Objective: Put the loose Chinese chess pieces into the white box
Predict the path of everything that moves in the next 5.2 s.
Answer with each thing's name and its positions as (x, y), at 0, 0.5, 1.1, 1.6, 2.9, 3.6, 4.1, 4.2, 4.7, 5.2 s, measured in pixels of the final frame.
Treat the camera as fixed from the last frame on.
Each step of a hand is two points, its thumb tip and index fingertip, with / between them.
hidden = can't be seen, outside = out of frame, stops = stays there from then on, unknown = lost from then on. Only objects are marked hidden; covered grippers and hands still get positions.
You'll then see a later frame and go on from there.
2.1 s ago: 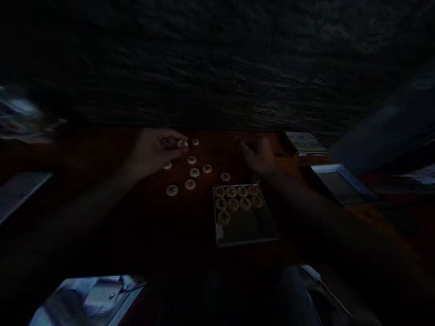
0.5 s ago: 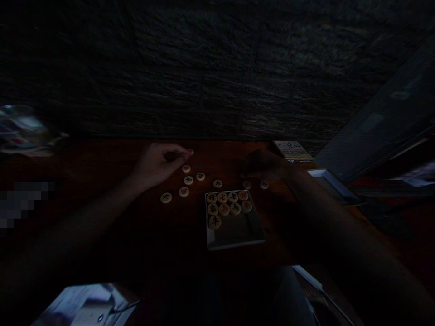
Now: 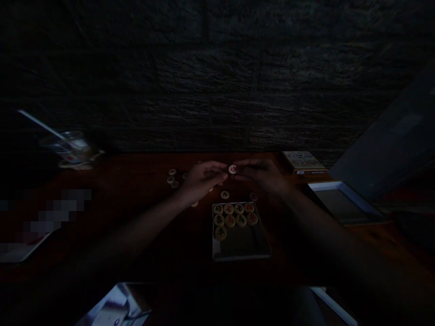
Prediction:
right hand: (233, 170)/(232, 167) (224, 175)/(227, 173) (225, 177)/(227, 169) (225, 173)/(229, 174) (224, 174)/(226, 174) (227, 176)/(228, 168) (224, 175)/(226, 177) (225, 173)/(225, 174) (224, 173)/(224, 173) (225, 173)/(222, 179)

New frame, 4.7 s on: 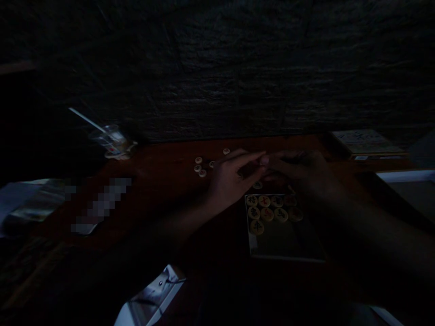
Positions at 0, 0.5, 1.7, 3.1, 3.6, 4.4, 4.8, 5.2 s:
left hand: (262, 167)/(269, 154) (266, 171)/(265, 157) (267, 176)/(270, 157) (265, 174)/(268, 159) (266, 170)/(261, 161) (258, 162)/(267, 151) (262, 170)/(272, 154) (263, 174)/(272, 153)
right hand: (261, 159)/(260, 160) (266, 159)/(258, 166) (266, 165)/(261, 174) (263, 172)/(258, 162) (265, 163)/(263, 158) (266, 163)/(264, 165) (266, 165)/(263, 163) (263, 169)/(264, 167)

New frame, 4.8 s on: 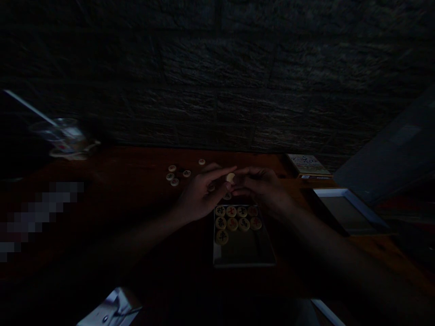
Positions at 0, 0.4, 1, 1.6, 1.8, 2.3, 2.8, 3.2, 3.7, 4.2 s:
left hand: (231, 183)/(239, 168) (231, 186)/(240, 167) (231, 188)/(240, 170) (228, 174)/(233, 166) (229, 172)/(232, 169) (230, 178)/(232, 172) (234, 183)/(239, 170) (230, 174)/(233, 168) (234, 175)/(235, 176) (229, 172)/(231, 177)
right hand: (233, 178)/(232, 176) (230, 181)/(232, 179) (227, 183)/(232, 182) (232, 179)/(227, 173) (232, 177)/(227, 174) (231, 179)/(231, 176) (230, 177)/(229, 182) (227, 184)/(228, 175) (231, 186)/(222, 170) (232, 185)/(225, 174)

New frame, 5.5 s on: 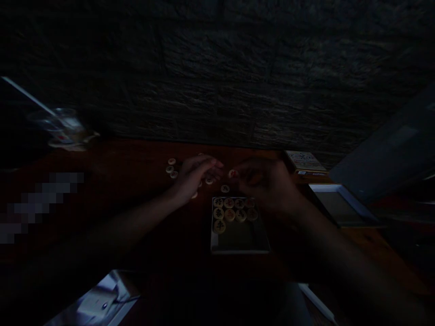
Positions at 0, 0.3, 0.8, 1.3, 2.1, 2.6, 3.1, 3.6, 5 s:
round wooden chess piece with red character: (232, 174) (235, 215) hidden hidden (231, 227) stops
round wooden chess piece with red character: (174, 175) (174, 175) (174, 175) (174, 175) (174, 175) (174, 175) (174, 175) (174, 174) (228, 171)
left hand: (218, 159)/(222, 167) (222, 166)/(225, 173) (223, 166)/(225, 174) (223, 166)/(225, 174) (203, 148)/(208, 154) (195, 139)/(198, 143) (173, 144)/(174, 145) (175, 182)/(180, 174) (230, 172)/(232, 172)
right hand: (235, 181)/(231, 174) (248, 229)/(234, 221) (247, 239)/(228, 238) (250, 237)/(223, 235) (289, 172)/(281, 174) (232, 165)/(230, 170) (253, 163)/(248, 162) (254, 161)/(250, 162) (226, 175)/(226, 170)

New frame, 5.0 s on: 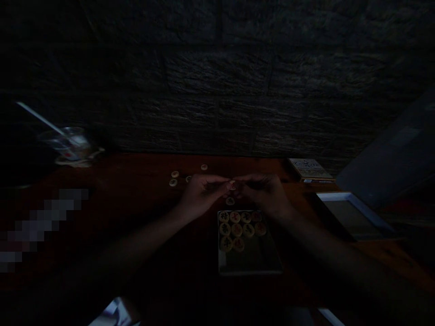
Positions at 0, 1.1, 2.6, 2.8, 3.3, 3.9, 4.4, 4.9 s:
left hand: (235, 185)/(236, 184) (234, 189)/(238, 181) (235, 190)/(237, 184) (239, 194)/(239, 183) (238, 195)/(237, 177) (237, 189)/(237, 182) (236, 185)/(234, 173) (234, 183)/(234, 175)
right hand: (231, 189)/(231, 183) (232, 186)/(233, 183) (230, 186)/(232, 185) (231, 187)/(235, 186) (232, 191)/(234, 181) (231, 185)/(232, 184) (233, 189)/(233, 175) (237, 180)/(233, 177)

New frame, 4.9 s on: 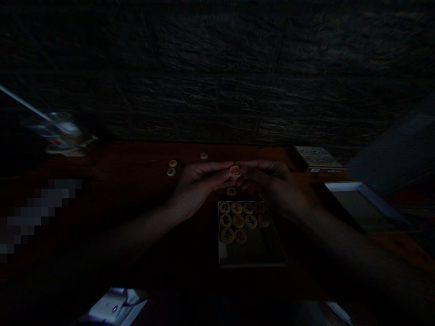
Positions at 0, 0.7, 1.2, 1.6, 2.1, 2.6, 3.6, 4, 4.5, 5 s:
round wooden chess piece with red character: (235, 171) (238, 173) (236, 176) (238, 176) (238, 174) (236, 178) (236, 179) (236, 184) (239, 181) (240, 182)
left hand: (236, 173)/(236, 164) (240, 180)/(240, 170) (236, 182)/(239, 168) (240, 185)/(240, 166) (238, 185)/(240, 167) (235, 185)/(239, 171) (235, 184)/(241, 169) (239, 189)/(241, 176) (237, 188)/(242, 173) (237, 188)/(242, 172)
right hand: (240, 169)/(235, 166) (237, 169)/(234, 173) (230, 176)/(225, 177) (235, 174)/(232, 181) (233, 179)/(230, 180) (233, 181)/(229, 177) (236, 177)/(232, 185) (234, 179)/(231, 185) (232, 180)/(231, 190) (233, 183)/(235, 181)

